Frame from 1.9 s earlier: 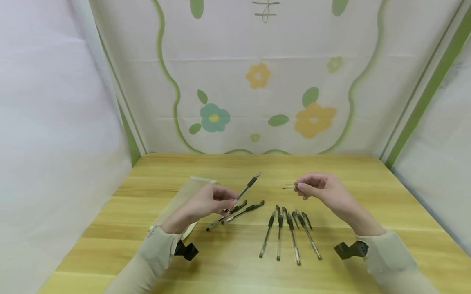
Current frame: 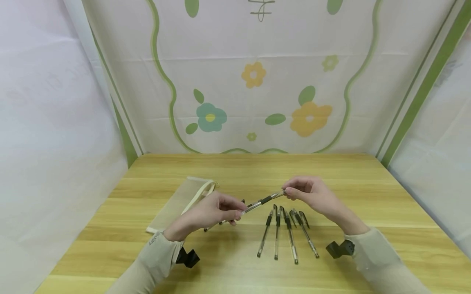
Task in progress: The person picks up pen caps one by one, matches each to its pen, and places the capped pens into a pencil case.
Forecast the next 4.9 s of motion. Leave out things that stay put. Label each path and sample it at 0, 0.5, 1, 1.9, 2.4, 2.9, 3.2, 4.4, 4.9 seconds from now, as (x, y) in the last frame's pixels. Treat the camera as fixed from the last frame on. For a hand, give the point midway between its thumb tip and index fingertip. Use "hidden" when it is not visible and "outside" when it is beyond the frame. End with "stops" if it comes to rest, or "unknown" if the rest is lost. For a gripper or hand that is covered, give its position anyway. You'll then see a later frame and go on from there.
clear pen with black grip: (256, 204) (256, 204) (258, 194) (258, 196) (260, 200) (256, 211) (253, 216) (256, 211) (256, 211)
clear pen cap with black clip: (280, 194) (279, 195) (282, 188) (281, 191) (280, 191) (271, 200) (266, 202) stops
left hand: (243, 215) (243, 210) (242, 197) (240, 204) (246, 210) (241, 228) (242, 232) (244, 214) (254, 212)
right hand: (286, 192) (285, 195) (289, 189) (287, 192) (285, 190) (276, 198) (272, 201) (280, 194) (292, 201)

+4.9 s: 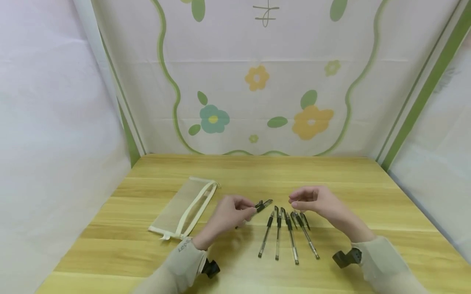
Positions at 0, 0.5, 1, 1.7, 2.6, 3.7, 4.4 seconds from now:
clear pen with black grip: (266, 234) (266, 234) (266, 234) (268, 235) (266, 232) (260, 232) (258, 225)
left hand: (256, 212) (262, 221) (267, 231) (269, 235) (265, 235) (256, 238) (256, 232)
right hand: (293, 203) (298, 207) (300, 211) stops

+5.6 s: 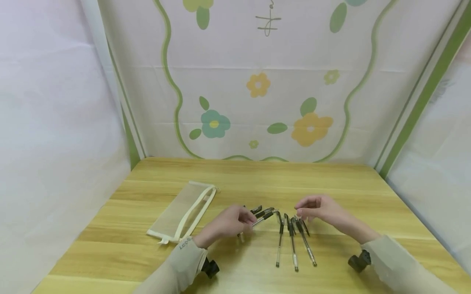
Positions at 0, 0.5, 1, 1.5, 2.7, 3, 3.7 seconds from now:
clear pen with black grip: (255, 224) (251, 210) (250, 205) (250, 205) (251, 207) (251, 206) (256, 208)
clear pen cap with black clip: (278, 216) (278, 216) (278, 216) (279, 213) (276, 210) (277, 199) (293, 189)
left hand: (255, 229) (248, 215) (246, 212) (246, 212) (247, 213) (247, 213) (251, 214)
right hand: (299, 213) (291, 207) (284, 211) (279, 214) (278, 214) (279, 203) (298, 192)

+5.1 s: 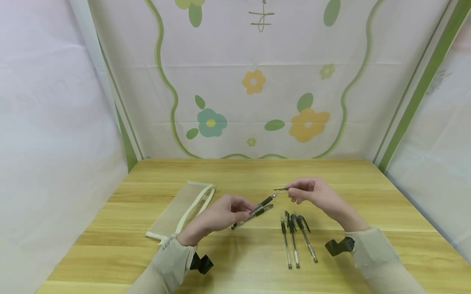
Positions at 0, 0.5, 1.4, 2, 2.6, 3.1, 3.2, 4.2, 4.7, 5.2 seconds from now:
clear pen with black grip: (256, 209) (258, 208) (263, 201) (262, 195) (263, 194) (270, 209) (271, 212) (262, 219) (260, 220) (270, 213)
clear pen cap with black clip: (283, 189) (280, 195) (285, 191) (285, 189) (286, 188) (289, 197) (289, 197) (277, 206) stops
left hand: (252, 216) (253, 213) (253, 203) (250, 200) (253, 202) (263, 222) (264, 226) (254, 236) (253, 232) (262, 227)
right hand: (289, 192) (286, 196) (287, 194) (285, 192) (285, 191) (291, 196) (291, 197) (281, 206) (281, 201) (292, 193)

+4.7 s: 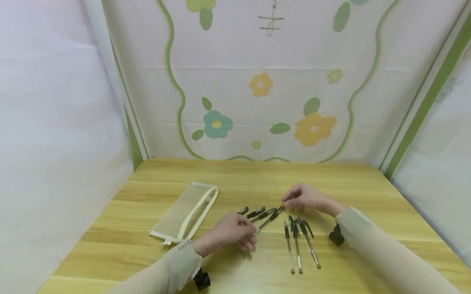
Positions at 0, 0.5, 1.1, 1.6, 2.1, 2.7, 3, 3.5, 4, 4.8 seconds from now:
clear pen with black grip: (265, 224) (275, 220) stops
clear pen with black grip: (289, 247) (289, 247) (289, 247) (291, 248) (293, 247) (297, 249) (296, 248) (278, 247) (269, 243) (271, 241)
left hand: (256, 235) (266, 231) (281, 240) (293, 241) (292, 244) (295, 239) (297, 237) (288, 238) (282, 244) (273, 245)
right hand: (285, 205) (297, 197) (309, 208) (309, 213) (314, 213) stops

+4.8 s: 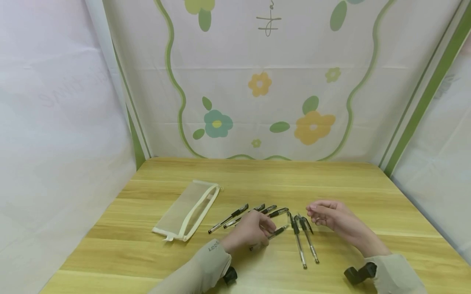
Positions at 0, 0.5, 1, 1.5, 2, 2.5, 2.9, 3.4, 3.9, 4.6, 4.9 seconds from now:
clear pen with black grip: (269, 237) (271, 238) (271, 238) (272, 235) (263, 211) (257, 197) (257, 198) (258, 199) stops
clear pen cap with black clip: (290, 217) (290, 217) (290, 217) (290, 217) (290, 217) (288, 215) (288, 214) (287, 217) (293, 205) (298, 195) (297, 192)
left hand: (272, 241) (272, 241) (270, 243) (270, 240) (263, 217) (255, 203) (256, 204) (256, 204) stops
right hand: (312, 212) (312, 212) (310, 215) (307, 214) (297, 205) (289, 211) (287, 217) (288, 217) (295, 206) (305, 195) (306, 192)

